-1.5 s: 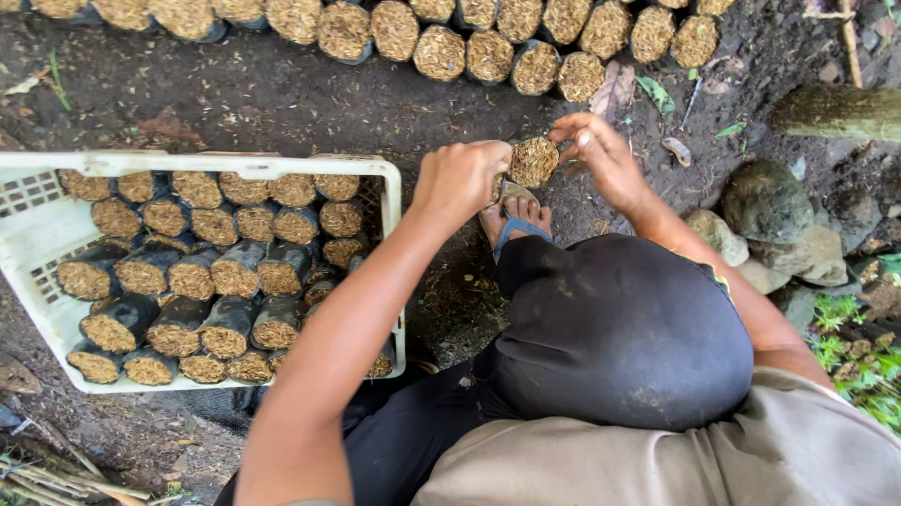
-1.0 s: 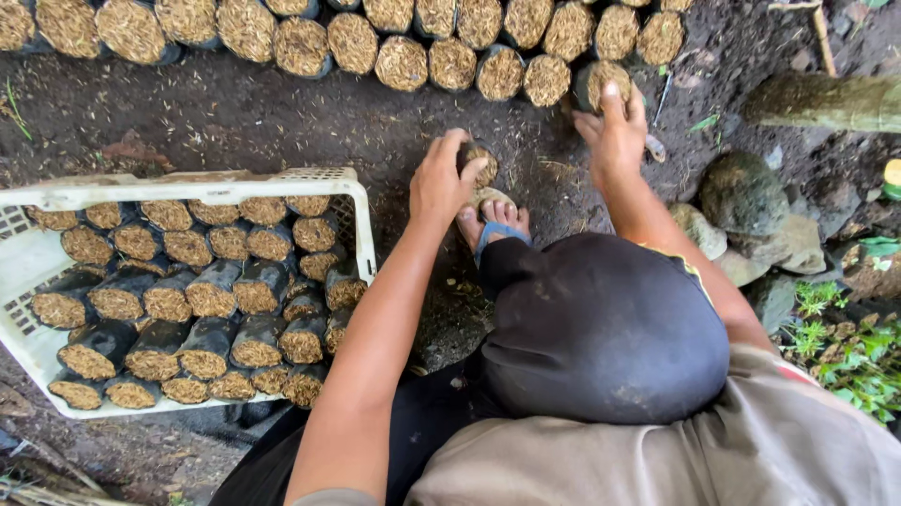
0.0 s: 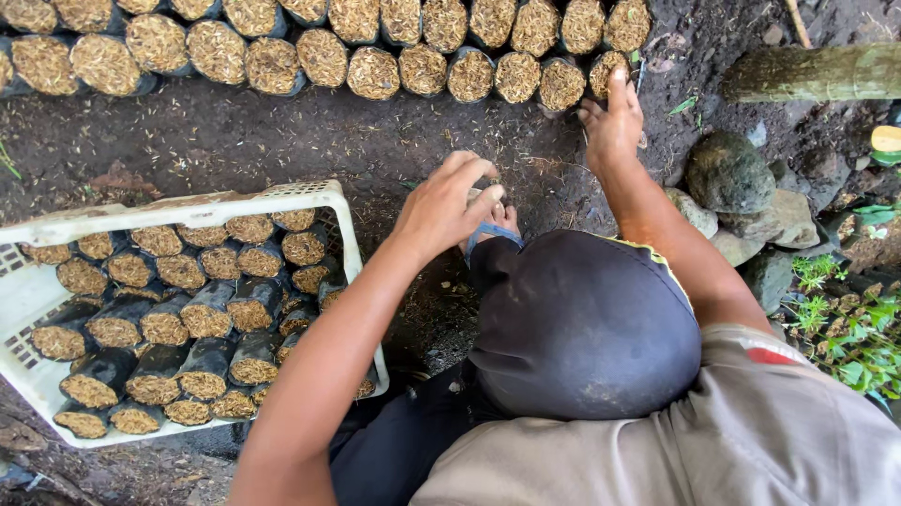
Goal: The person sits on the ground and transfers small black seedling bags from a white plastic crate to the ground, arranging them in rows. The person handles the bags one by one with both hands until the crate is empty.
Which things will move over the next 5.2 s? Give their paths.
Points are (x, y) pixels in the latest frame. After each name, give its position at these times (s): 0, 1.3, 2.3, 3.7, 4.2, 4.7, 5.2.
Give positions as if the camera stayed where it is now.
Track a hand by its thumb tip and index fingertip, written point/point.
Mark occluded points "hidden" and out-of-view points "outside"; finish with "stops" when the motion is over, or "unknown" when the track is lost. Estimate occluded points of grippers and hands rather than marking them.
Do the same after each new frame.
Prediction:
white plastic crate: (190, 312) (190, 312) (196, 301) (153, 234) (145, 246) (216, 299) (204, 327)
black seedling bag: (608, 74) (350, 167) stops
black seedling bag: (479, 198) (352, 199) stops
right hand: (624, 74)/(613, 75) (403, 113)/(386, 72) (238, 250)/(180, 226) (305, 235)/(317, 204) (311, 227)/(321, 192) (298, 220)/(291, 191) (252, 222)/(214, 186)

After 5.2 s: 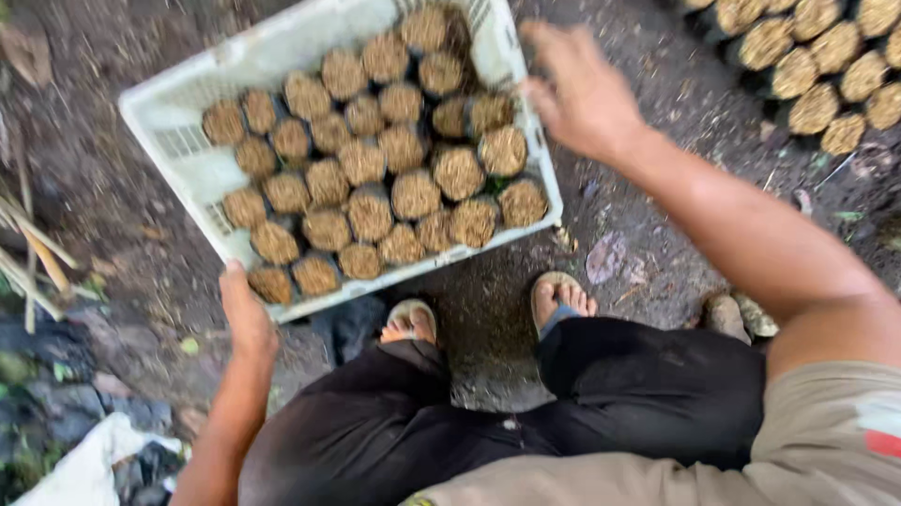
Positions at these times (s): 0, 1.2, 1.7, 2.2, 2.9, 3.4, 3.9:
white plastic crate: (345, 155) (384, 147) stops
black seedling bag: (427, 29) (658, 115) (835, 188) (839, 178) stops
black seedling bag: (441, 73) (683, 149) (785, 218) (791, 206) (807, 200) stops
black seedling bag: (522, 202) (522, 202) (522, 202) (522, 202) (569, 194) (750, 154) (797, 152)
black seedling bag: (473, 222) (473, 222) (473, 222) (473, 222) (506, 211) (541, 235) (600, 260)
left hand: (239, 268)/(247, 255) outside (575, 341)/(569, 315) (558, 285)/(549, 264) (505, 211)/(494, 188) (527, 223)/(520, 209) (587, 247)/(575, 237)
right hand: (524, 91)/(532, 33) (704, 135)/(705, 127) (815, 216)/(820, 213) (825, 198)/(826, 199) (555, 183)/(561, 163) (774, 148)/(777, 146) (819, 141)/(854, 145)

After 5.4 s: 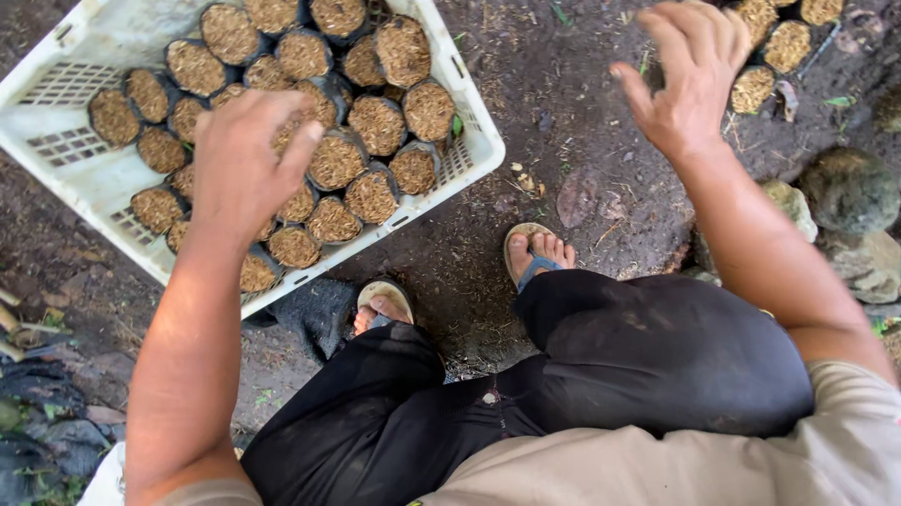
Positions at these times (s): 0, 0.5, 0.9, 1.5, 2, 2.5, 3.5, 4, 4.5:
black seedling bag: (372, 195) (339, 204) (348, 193) (649, 49) (690, 32) (688, 31) stops
black seedling bag: (428, 110) (428, 110) (428, 110) (428, 110) (428, 110) (428, 110) (456, 80) (672, 60) hidden
black seedling bag: (403, 51) (403, 51) (403, 51) (403, 51) (403, 51) (403, 51) (423, 6) (641, 21) hidden
left hand: (317, 128)/(305, 107) (327, 141)/(321, 127) (273, 124)/(274, 110) (248, 121)/(242, 101) (247, 124)/(243, 104) (271, 140)/(267, 115) (274, 143)/(268, 118) (270, 145)/(265, 118) (287, 142)/(280, 115)
right hand: (621, 86)/(644, 30) (368, 181)/(370, 165) (391, 147)/(379, 153) (690, 28)/(691, 24) (725, 25)/(728, 12) (575, 39)/(574, 5) (499, 34)/(487, 22) outside (534, 43)/(530, 31)

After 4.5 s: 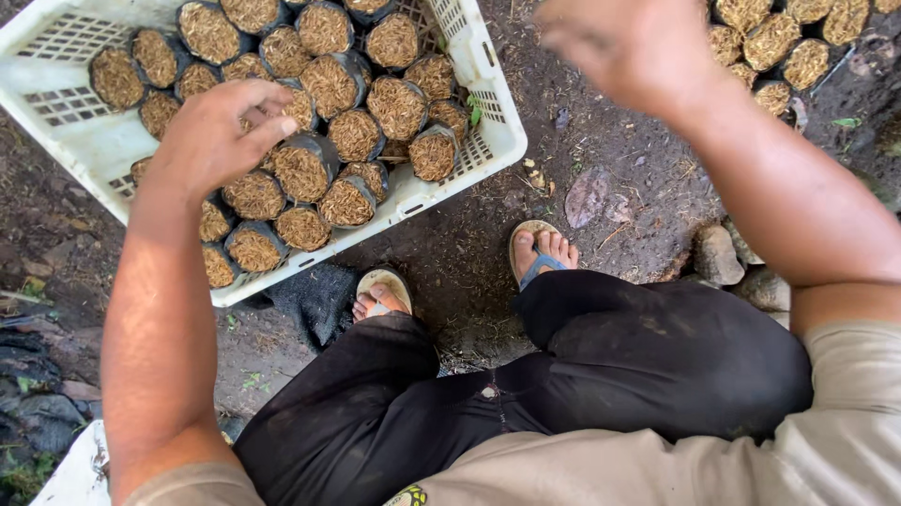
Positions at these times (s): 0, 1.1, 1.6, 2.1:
black seedling bag: (393, 41) (527, 86) hidden hidden
black seedling bag: (367, 4) outside hidden hidden
right hand: (566, 43)/(565, 31) (565, 62)/(571, 51) unknown

